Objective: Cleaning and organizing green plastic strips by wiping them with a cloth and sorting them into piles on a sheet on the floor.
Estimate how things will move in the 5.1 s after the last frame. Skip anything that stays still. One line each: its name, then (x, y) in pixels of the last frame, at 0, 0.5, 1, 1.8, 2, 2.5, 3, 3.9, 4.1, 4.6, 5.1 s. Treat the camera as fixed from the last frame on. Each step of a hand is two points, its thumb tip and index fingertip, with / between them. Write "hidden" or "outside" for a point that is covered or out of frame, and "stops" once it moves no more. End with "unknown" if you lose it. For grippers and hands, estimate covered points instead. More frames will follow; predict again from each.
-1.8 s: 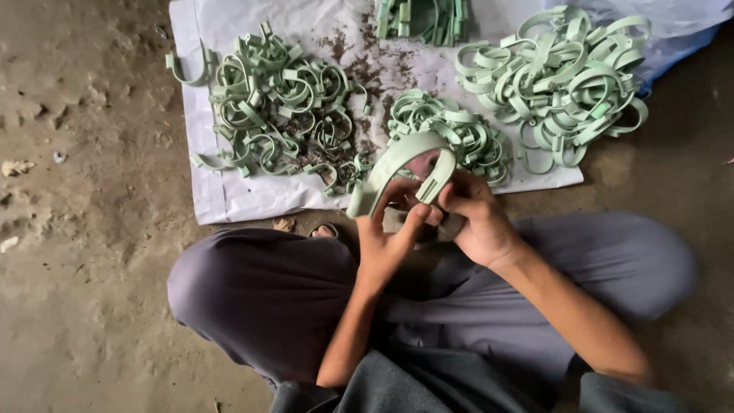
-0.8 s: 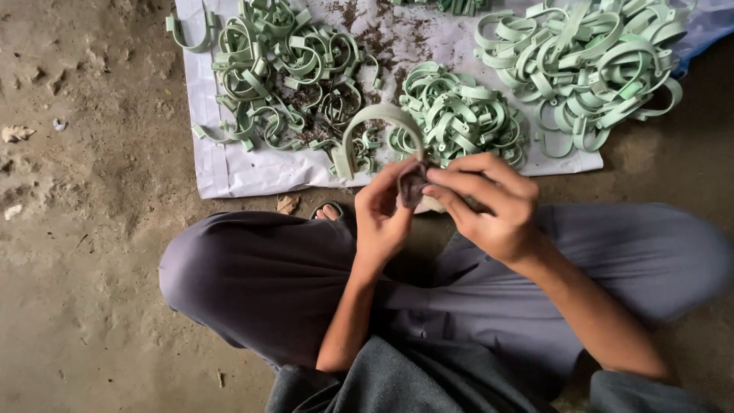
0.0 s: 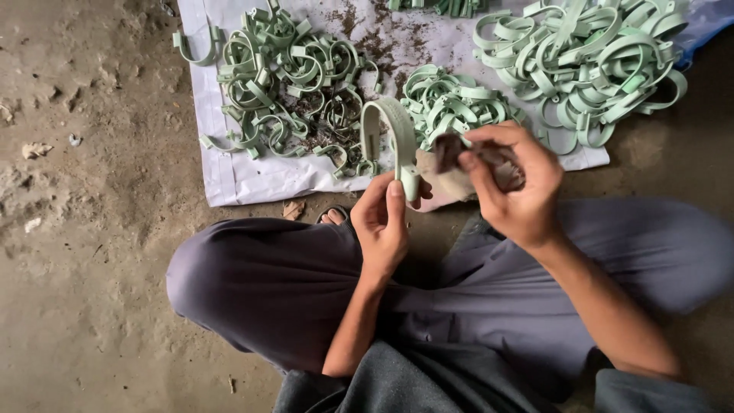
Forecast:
curved green plastic strip: (393, 120) (408, 160) (399, 160) (443, 148) (438, 144) (424, 135) (418, 137) (430, 154) (450, 163) (437, 156) (448, 171)
dirty pinkish-beige cloth: (456, 169) (437, 193) (430, 191) (433, 182) (430, 190) (438, 187) (428, 174) (438, 192) (470, 177) (448, 187) (469, 184)
left hand: (399, 181)/(418, 171) (422, 199)/(427, 182) (423, 206)/(416, 179) (431, 209)/(440, 202) (428, 203)/(435, 199) (429, 193)/(435, 185) (425, 194)/(430, 196) (420, 197)/(434, 201) (436, 196)/(447, 201) (427, 178)/(437, 182) (426, 191)/(432, 197)
right hand: (465, 145)/(462, 144) (435, 174)/(433, 175) (426, 185)/(424, 191) (453, 188)/(440, 184) (449, 188)/(434, 190) (447, 182)/(444, 179) (445, 184)/(437, 186) (441, 190)/(432, 200) (472, 143)/(465, 145) (447, 167)/(443, 166) (464, 156)/(466, 167)

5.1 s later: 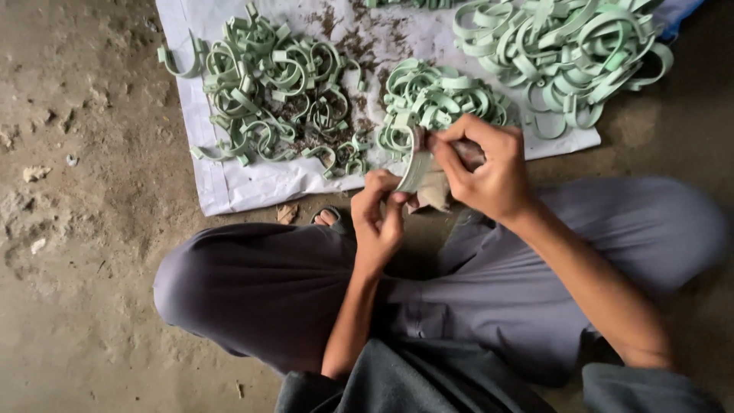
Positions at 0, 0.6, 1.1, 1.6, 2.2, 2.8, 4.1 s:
curved green plastic strip: (416, 163) (423, 158) (420, 177) (436, 182) (433, 181) (413, 135) (407, 134)
dirty pinkish-beige cloth: (439, 174) (449, 169) (434, 180) (446, 165) (466, 177) (423, 199) (422, 188)
left hand: (396, 184)/(405, 189) (409, 182)/(425, 177) (413, 191)/(418, 200) (427, 196)/(428, 191) (407, 182)/(419, 185) (406, 186)/(412, 177) (408, 182)/(409, 168)
right hand: (432, 147)/(434, 157) (439, 139)/(440, 136) (445, 151)/(440, 155) (455, 136)/(447, 135) (442, 167)/(417, 142) (414, 179)/(401, 167) (417, 163)/(394, 166)

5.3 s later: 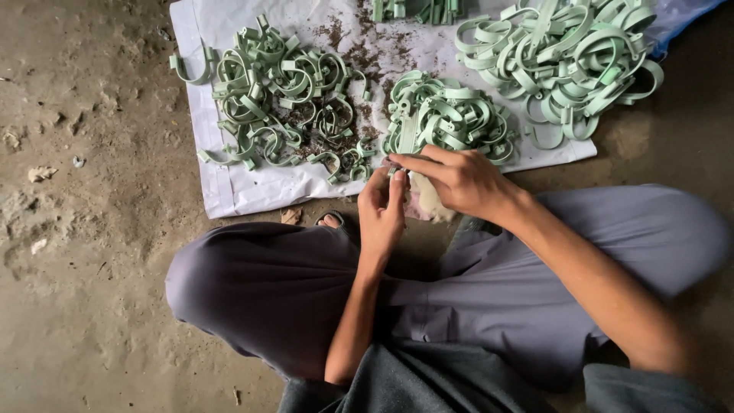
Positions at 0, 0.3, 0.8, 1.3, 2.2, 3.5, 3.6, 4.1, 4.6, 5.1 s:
curved green plastic strip: (407, 140) (413, 147) (411, 136) (409, 149) (401, 151) (407, 161) (409, 164) (406, 161) (406, 159) (405, 167)
dirty pinkish-beige cloth: (425, 193) (431, 189) (426, 192) (429, 197) (428, 194) (432, 193) (432, 182) (437, 178) (429, 177) (429, 174)
left hand: (401, 172)/(408, 186) (406, 172)/(409, 190) (415, 179)/(410, 192) (401, 179)/(413, 186) (391, 181)/(410, 191) (389, 189)/(407, 191) stops
right hand: (425, 167)/(396, 157) (433, 148)/(412, 143) (416, 165)/(400, 149) (423, 177)/(397, 171) (421, 169)/(397, 167) (427, 155)/(405, 147) (423, 144)/(407, 134) (428, 153)/(404, 147) (423, 162)/(409, 152) (423, 156)/(413, 148)

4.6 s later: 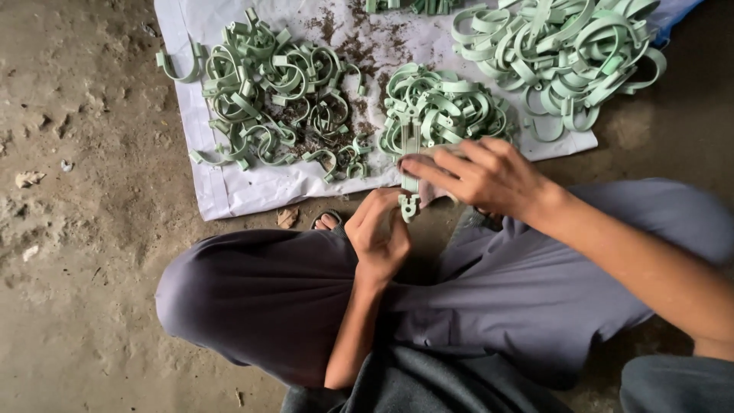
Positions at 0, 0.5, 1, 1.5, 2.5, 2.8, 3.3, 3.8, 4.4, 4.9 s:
curved green plastic strip: (409, 164) (409, 172) (408, 172) (416, 164) (425, 181) (407, 152) (415, 128) (428, 134) (418, 121) (418, 125)
dirty pinkish-beige cloth: (434, 181) (433, 178) (435, 177) (458, 155) (447, 148) (448, 175) (467, 172) (451, 168) (453, 170) (460, 159)
left hand: (393, 197)/(413, 201) (396, 197)/(414, 203) (398, 199)/(418, 202) (408, 204)/(422, 206) (428, 205)/(438, 205) (423, 195)/(430, 190) (378, 186)/(409, 189) (397, 180)/(426, 198) (400, 184)/(425, 195) (396, 184)/(416, 190)
right hand: (427, 166)/(412, 155) (427, 159)/(416, 151) (424, 153)/(405, 142) (473, 132)/(455, 113) (434, 168)/(421, 158) (458, 173)/(434, 160) (475, 152)/(485, 150) (423, 164)/(422, 158) (420, 172)/(410, 168) (419, 183)/(411, 182)

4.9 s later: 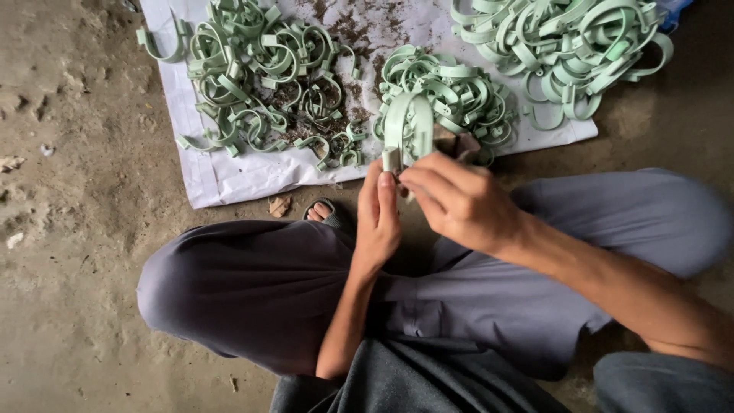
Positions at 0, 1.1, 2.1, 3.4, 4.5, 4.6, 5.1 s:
curved green plastic strip: (407, 111) (459, 186) (396, 210) (387, 170) (424, 175) (424, 175) (409, 181)
dirty pinkish-beige cloth: (450, 149) (444, 157) (445, 173) (471, 157) (445, 152) (445, 149) (439, 153)
left hand: (383, 174)/(405, 180) (373, 170)/(393, 208) (433, 222)/(393, 172) (396, 210)/(406, 195) (407, 208)/(418, 204) (412, 211)/(423, 211) (404, 219)/(413, 216)
right hand: (407, 175)/(398, 174) (435, 170)/(421, 153) (414, 178)/(426, 177) (462, 140)/(471, 124) (454, 140)/(443, 139) (454, 136)/(440, 136) (447, 152)/(435, 159)

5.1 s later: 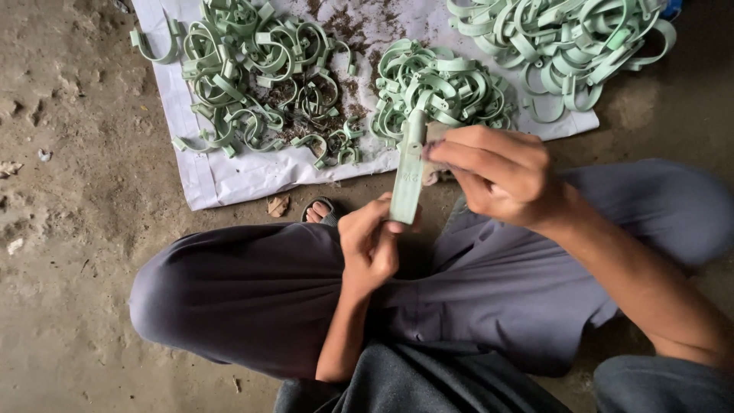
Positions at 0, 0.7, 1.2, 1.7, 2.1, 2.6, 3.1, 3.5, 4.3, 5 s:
curved green plastic strip: (407, 184) (425, 193) (439, 206) (420, 222) (400, 199) (394, 173) (378, 164) (388, 170) (386, 172) (377, 177)
dirty pinkish-beige cloth: (437, 155) (435, 170) (463, 180) (442, 171) (417, 170) (423, 179) (403, 176) (407, 170) (423, 173) (445, 178)
left hand: (402, 223)/(412, 219) (417, 200)/(414, 198) (425, 211)/(423, 211) (372, 218)/(388, 200) (383, 207)/(396, 205) (410, 201)/(407, 205) (382, 196)/(390, 191) (394, 197)/(404, 196) (382, 195)/(396, 195) (399, 191)/(394, 186)
right hand: (445, 153)/(433, 161) (441, 143)/(441, 143) (453, 176)/(446, 142) (461, 165)/(451, 139) (437, 156)/(429, 142) (401, 168)/(408, 162) (391, 174)/(381, 172) (397, 162)/(387, 162) (390, 191)/(392, 198) (442, 157)/(440, 159)

